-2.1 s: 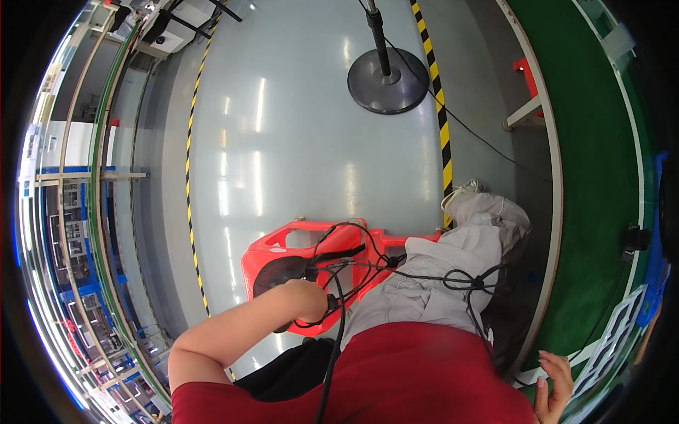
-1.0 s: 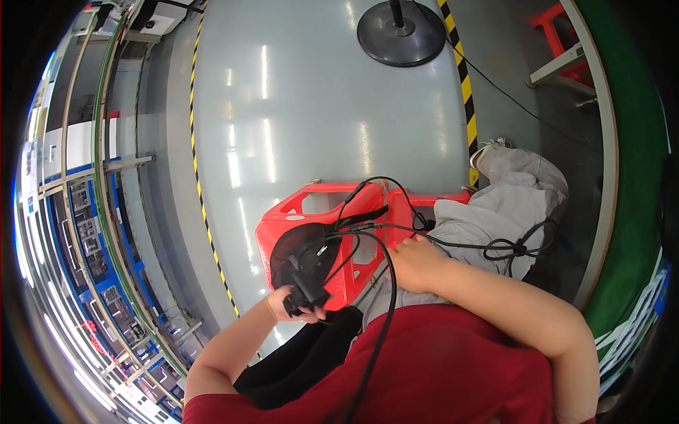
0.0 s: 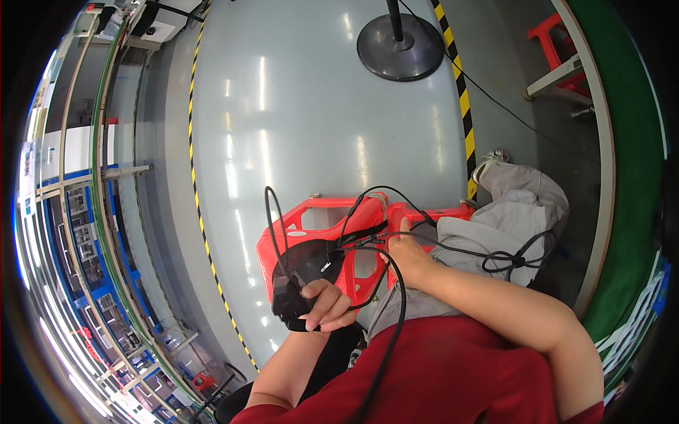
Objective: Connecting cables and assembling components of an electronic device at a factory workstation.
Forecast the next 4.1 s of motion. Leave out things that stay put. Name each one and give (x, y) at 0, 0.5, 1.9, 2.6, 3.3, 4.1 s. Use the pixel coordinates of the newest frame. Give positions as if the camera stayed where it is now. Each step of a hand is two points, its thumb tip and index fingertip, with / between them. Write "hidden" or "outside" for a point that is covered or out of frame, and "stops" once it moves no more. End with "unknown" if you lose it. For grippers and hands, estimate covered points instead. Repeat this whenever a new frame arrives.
black wrist camera with strap and cable: (291, 300) (195, 287) (315, 293) hidden hidden outside
left hand: (300, 295)/(300, 288) (209, 302)/(210, 305) (322, 324)/(318, 326) (301, 350)/(304, 347) (299, 359)/(300, 352) (331, 348)/(330, 336)
right hand: (384, 256)/(396, 247) (361, 250)/(354, 249) (459, 335)/(440, 309) (534, 386)/(526, 376) (527, 404)/(519, 400) outside

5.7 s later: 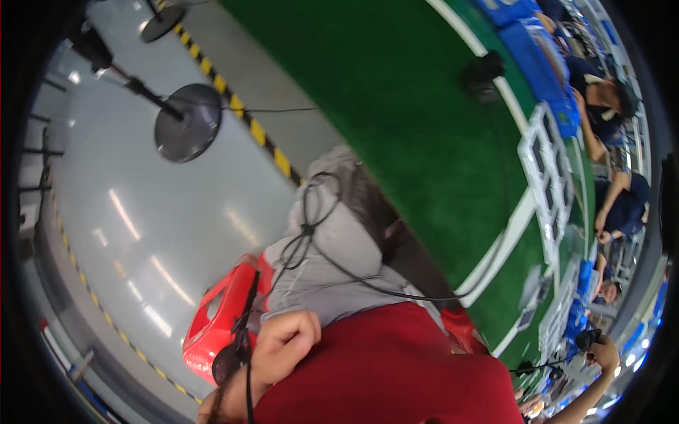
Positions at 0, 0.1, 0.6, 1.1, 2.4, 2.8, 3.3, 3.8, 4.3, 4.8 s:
black wrist camera with strap and cable: (587, 340) (579, 342) (540, 371) (539, 374) (543, 308) (536, 294) (522, 281) (524, 297) (523, 300) (556, 294)
left hand: (295, 335)/(297, 354) (240, 423)/outside outside unknown
right hand: (591, 340)/(589, 343) (583, 351)/(582, 353) (542, 385)/(542, 387) (533, 389)/(532, 387) (539, 312)/(546, 285) (536, 286)/(546, 282) (538, 288)/(531, 271) (518, 285)/(523, 282) (521, 293)/(527, 283) (543, 300)/(559, 283)

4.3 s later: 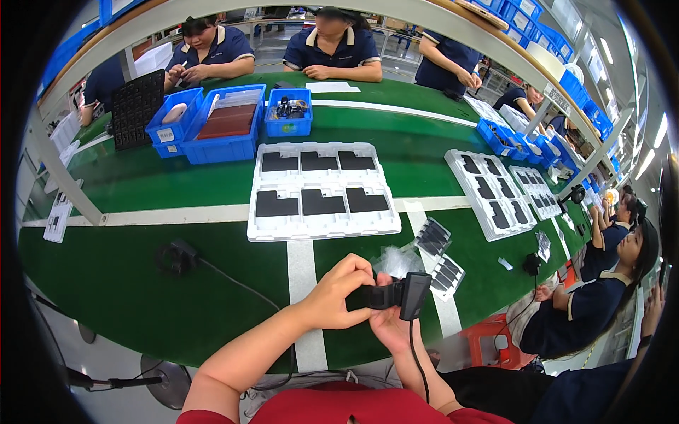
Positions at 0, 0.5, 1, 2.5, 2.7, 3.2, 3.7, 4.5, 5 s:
black wrist camera with strap and cable: (405, 295) (406, 272) (393, 255) (394, 227) (392, 225) (415, 232) (405, 260) (404, 254) (386, 254)
left hand: (373, 310)/(374, 288) (401, 290)/(399, 252) (396, 270)/(377, 256) (397, 236)/(387, 222) (394, 231)/(380, 223) (408, 253)/(400, 244) (400, 267)/(393, 256) (393, 285)/(379, 284) (378, 268)/(393, 253)
right hand: (407, 284)/(397, 277) (401, 291)/(401, 259) (397, 267)/(393, 243) (389, 249)/(391, 244) (386, 240)/(389, 232) (399, 247)/(406, 240) (395, 257)/(412, 255) (411, 189)/(378, 206) (388, 204)/(374, 200)

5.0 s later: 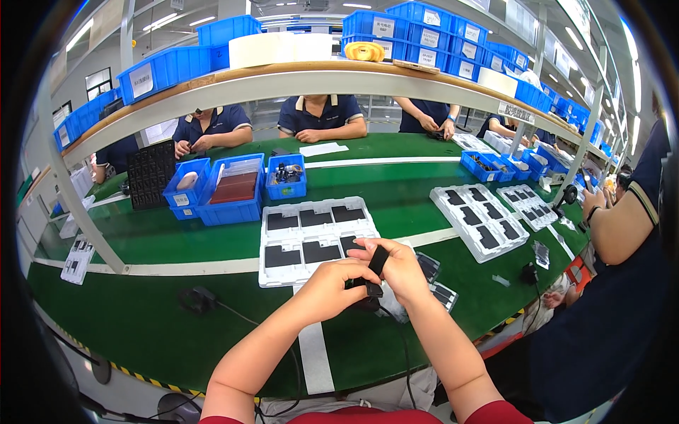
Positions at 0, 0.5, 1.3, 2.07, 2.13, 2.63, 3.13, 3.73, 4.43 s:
black wrist camera with strap and cable: (371, 284) (367, 269) (375, 294) (386, 292) (383, 290) (408, 299) (408, 294) (393, 297) (399, 305)
left hand: (366, 296)/(376, 282) (364, 281)/(362, 276) (372, 317)/(378, 309) (376, 317)/(383, 312) (377, 313)/(382, 308) (393, 318)/(398, 312) (406, 310)/(402, 306) (407, 290)/(406, 284) (387, 308)/(363, 270)
right hand: (367, 243)/(358, 242) (377, 237)/(374, 244) (370, 290)/(360, 262) (348, 207)/(361, 186) (332, 215)/(342, 191) (355, 189)/(344, 195) (348, 195)/(349, 203) (325, 231)/(333, 236) (410, 187)/(403, 195)

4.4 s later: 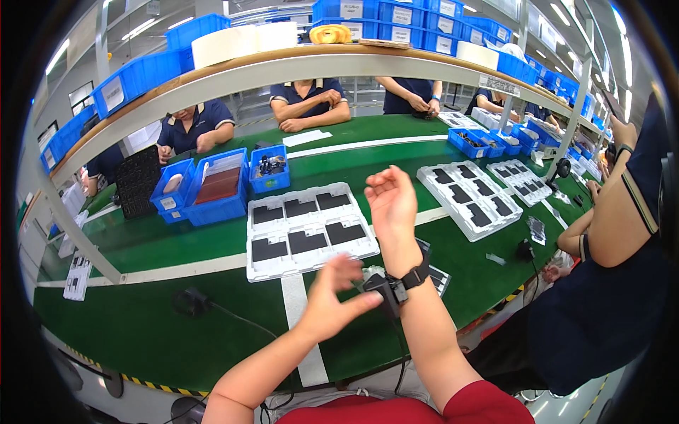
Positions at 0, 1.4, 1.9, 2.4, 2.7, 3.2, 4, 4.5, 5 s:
black wrist camera with strap and cable: (390, 291) (384, 318) (374, 341) (373, 338) (359, 352) (360, 353) (361, 353) (363, 353) (357, 352)
black wrist camera with strap and cable: (191, 302) (191, 294) (289, 282) (286, 294) (279, 296) (285, 305) (287, 283) (288, 279) (262, 270)
left hand: (375, 295)/(350, 257) (187, 298)/(185, 289) (267, 264)/(272, 253) (273, 273)/(275, 265) (266, 271)/(271, 270) (286, 288)/(280, 285) (298, 288)/(300, 284) (302, 288)/(303, 272) (284, 264)/(278, 246)
right hand: (394, 169)/(386, 177) (362, 218)/(361, 236) (321, 261)/(307, 262) (318, 275)/(308, 266) (296, 316)/(283, 280) (298, 323)/(289, 296) (297, 302)/(308, 283) (296, 299)/(306, 281) (289, 295)/(297, 274)

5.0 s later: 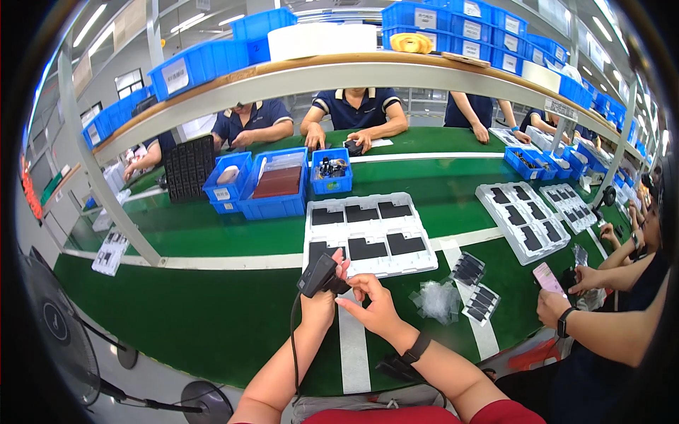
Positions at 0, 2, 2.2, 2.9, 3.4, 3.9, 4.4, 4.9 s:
black wrist camera with strap and cable: (401, 365) (402, 365) (395, 364) (384, 371) (383, 376) (387, 383) (374, 394) (375, 400)
black wrist camera with strap and cable: (320, 276) (305, 282) (313, 273) (308, 298) (317, 261) (331, 321) (316, 324) (304, 352)
left hand: (341, 271)/(335, 252) (319, 265)/(318, 240) (333, 266)/(317, 240) (329, 261)/(296, 217) (363, 214)/(333, 203) (301, 201)/(323, 207) (353, 187)/(353, 209) (244, 194)/(270, 225)
right hand: (341, 303)/(353, 282) (343, 288)/(339, 291) (341, 284)/(337, 292) (335, 294)/(332, 288) (336, 286)/(338, 278) (349, 290)/(347, 283) (338, 297)/(339, 293) (336, 317)/(337, 309)

